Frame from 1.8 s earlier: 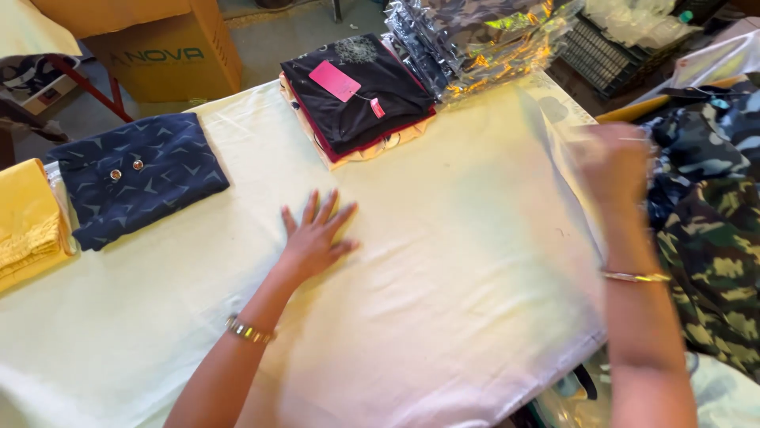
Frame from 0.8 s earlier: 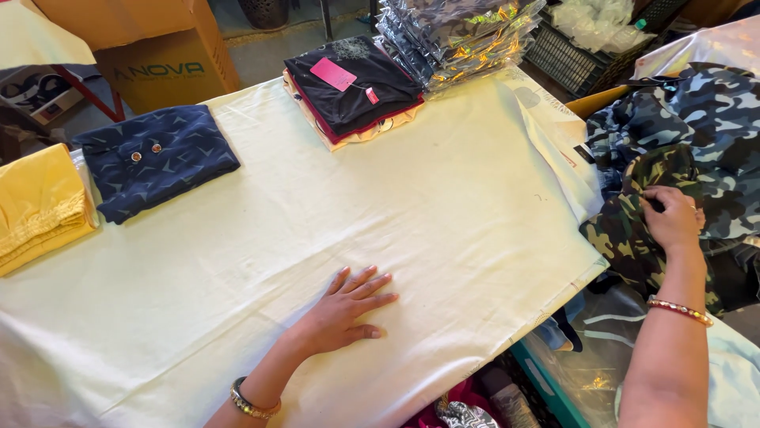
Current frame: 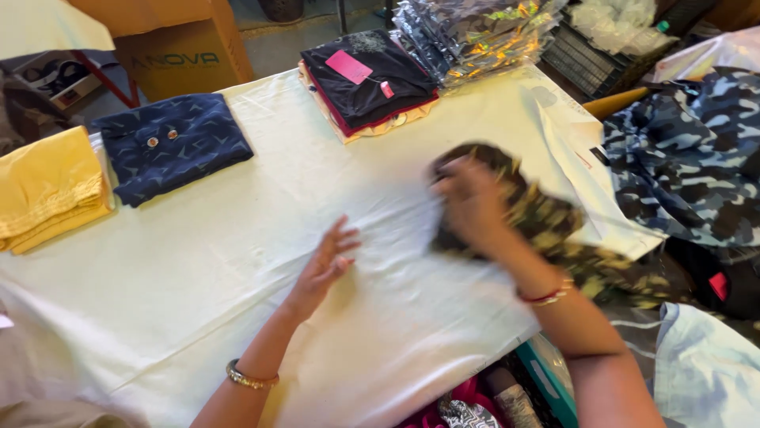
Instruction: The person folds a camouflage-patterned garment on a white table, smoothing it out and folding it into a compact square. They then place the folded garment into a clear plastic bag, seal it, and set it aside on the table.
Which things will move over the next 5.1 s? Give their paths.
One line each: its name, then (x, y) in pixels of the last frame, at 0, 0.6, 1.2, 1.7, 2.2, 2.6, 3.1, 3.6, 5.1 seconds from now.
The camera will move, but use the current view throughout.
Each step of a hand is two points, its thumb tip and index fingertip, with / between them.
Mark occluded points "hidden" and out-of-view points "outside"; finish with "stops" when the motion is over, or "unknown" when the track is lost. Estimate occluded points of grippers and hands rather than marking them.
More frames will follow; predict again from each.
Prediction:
green camouflage trousers: (528, 226) (342, 258) (370, 218) (379, 213) (295, 234) (240, 154) (332, 207) (339, 210) (345, 207)
left hand: (353, 267)/(353, 226) (239, 238)/(227, 218) (268, 259)/(261, 238) (253, 259)/(258, 223) (80, 270)/(52, 215) (9, 194)/outside (190, 296)/(168, 255) (173, 317)/(175, 286) (190, 215)/(170, 192)
right hand: (460, 175)/(459, 169) (419, 300)/(388, 252) (497, 92)/(488, 63) (515, 189)/(510, 147) (480, 214)/(459, 182) (572, 73)/(554, 72) (483, 189)/(456, 178) (512, 182)/(494, 176) (397, 204)/(373, 194)

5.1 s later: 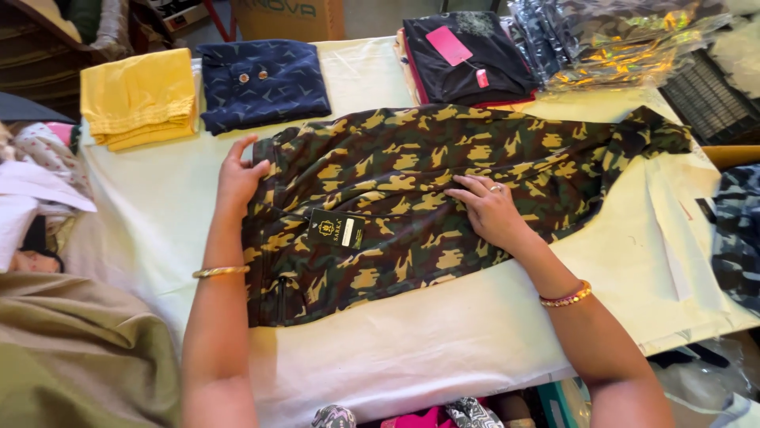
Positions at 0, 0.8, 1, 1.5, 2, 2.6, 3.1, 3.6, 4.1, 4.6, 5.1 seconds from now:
green camouflage trousers: (422, 196) (413, 203) (417, 203) (415, 206) (416, 202) (398, 189) (405, 220) (409, 222) (416, 216) (412, 203) (366, 191)
left hand: (268, 164)/(256, 137) (251, 215)/(261, 198) (262, 325)/(296, 288) (255, 324)/(270, 291) (267, 126)/(274, 112) (229, 109)/(234, 104) (236, 239)/(239, 234) (252, 288)/(263, 268) (258, 294)/(264, 274) (235, 254)/(233, 241) (136, 151)/(135, 137)
right hand: (471, 207)/(449, 190) (532, 224)/(519, 204) (579, 243)/(567, 226) (595, 230)/(582, 221) (513, 118)/(515, 109) (553, 84)/(548, 79) (586, 190)/(580, 185) (589, 230)/(580, 219) (595, 220)/(587, 212) (603, 206)/(594, 197) (635, 153)/(634, 148)

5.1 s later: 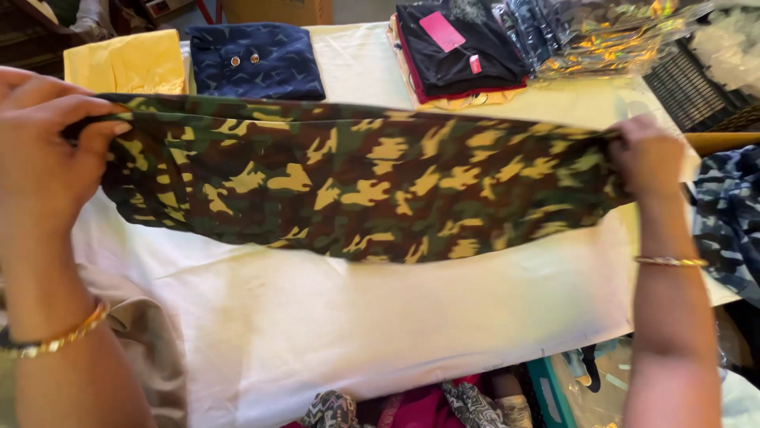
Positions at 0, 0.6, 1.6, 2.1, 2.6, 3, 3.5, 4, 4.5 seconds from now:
green camouflage trousers: (362, 178) (392, 122) (403, 175) (392, 187) (397, 183) (397, 184) (380, 188) (391, 186) (396, 184)
left hand: (129, 136)/(129, 122) (159, 171)/(166, 167) (318, 189)/(317, 154) (320, 196)/(315, 161) (326, 151)/(327, 142) (341, 119)/(344, 120) (318, 192)/(315, 155) (280, 208)/(269, 169) (341, 199)/(339, 158)
right hand: (621, 140)/(620, 134) (627, 125)/(621, 126) (361, 236)/(343, 204) (531, 138)/(537, 118) (526, 128)/(533, 126) (531, 125)/(539, 121) (400, 197)/(391, 158) (588, 134)/(608, 110) (621, 136)/(630, 142)

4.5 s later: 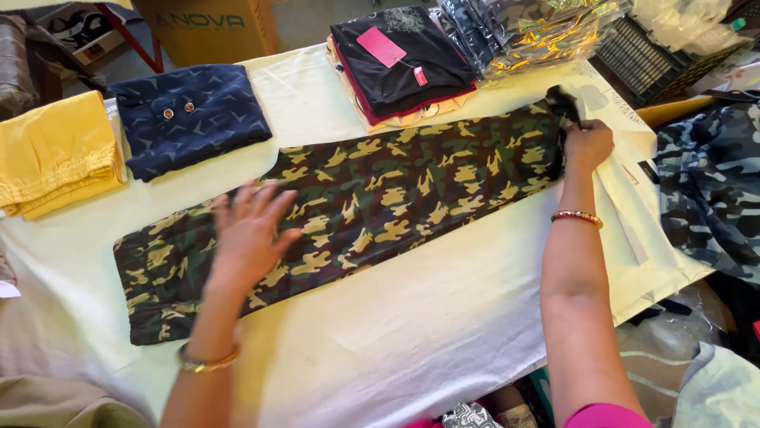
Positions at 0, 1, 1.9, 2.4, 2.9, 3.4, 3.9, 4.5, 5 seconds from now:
green camouflage trousers: (356, 204) (323, 223) (314, 222) (321, 218) (316, 222) (320, 220) (314, 225) (305, 227) (306, 228)
left hand: (297, 234)/(288, 192) (297, 180)/(254, 165) (268, 174)/(256, 168) (300, 188)/(254, 160) (287, 205)/(290, 173) (297, 211)/(275, 193) (277, 220)/(269, 188) (256, 237)/(242, 194) (340, 232)/(324, 195)
right hand: (571, 122)/(581, 127) (417, 171)/(411, 154) (412, 170)/(406, 157) (411, 168)/(405, 156) (411, 169)/(404, 156) (389, 218)/(376, 199) (416, 230)/(382, 214) (429, 224)/(423, 216) (395, 223)/(386, 183)

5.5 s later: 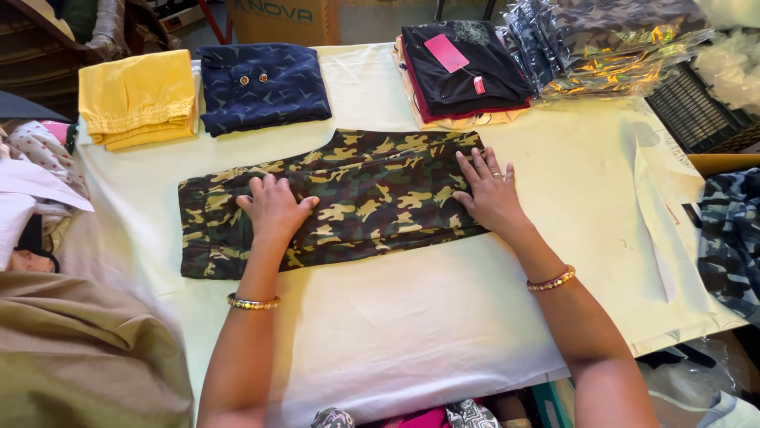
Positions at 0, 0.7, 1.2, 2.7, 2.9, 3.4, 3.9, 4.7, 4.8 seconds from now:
green camouflage trousers: (338, 204) (337, 207) (325, 206) (324, 210) (296, 216) (274, 210) (268, 211) (355, 183) (355, 211)
left hand: (317, 200)/(282, 188) (306, 195)/(289, 146) (236, 209)/(226, 172) (262, 181)/(275, 161) (211, 176)/(239, 161) (218, 208)/(196, 163) (219, 205)/(190, 206) (277, 199)/(291, 190) (274, 232)/(294, 228)
right hand: (454, 193)/(458, 155) (435, 199)/(443, 158) (425, 210)/(428, 173) (425, 187)/(422, 150) (313, 201)/(293, 164) (325, 204)/(320, 172) (314, 178)/(321, 146) (439, 195)/(433, 176) (449, 231)/(424, 216)

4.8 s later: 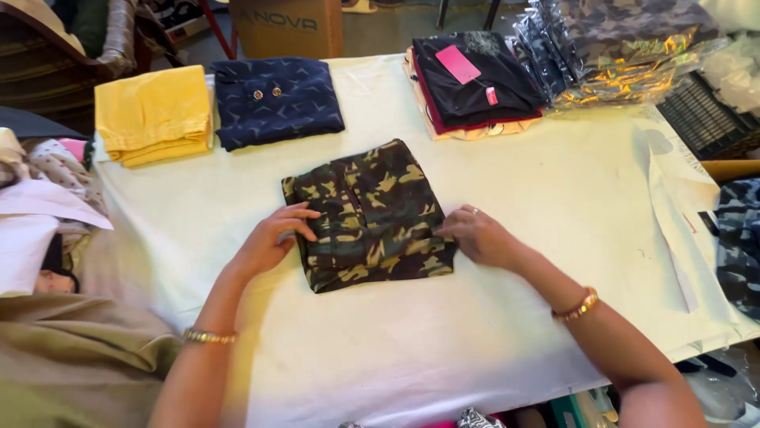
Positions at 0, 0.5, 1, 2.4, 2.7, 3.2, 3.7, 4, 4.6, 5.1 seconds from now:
left hand: (288, 241)/(308, 237) (363, 205)/(356, 171) (366, 207)/(357, 176) (322, 205)/(312, 177) (372, 222)/(363, 184) (370, 222)/(361, 185) (373, 217)/(366, 183) stops
right hand: (463, 238)/(438, 223) (379, 212)/(370, 177) (435, 245)/(431, 225) (423, 259)/(424, 244) (410, 286)/(394, 239) (564, 313)/(562, 288) (629, 397)/(634, 366) (619, 377)/(627, 352) (643, 386)/(705, 365) (676, 403)/(722, 381)

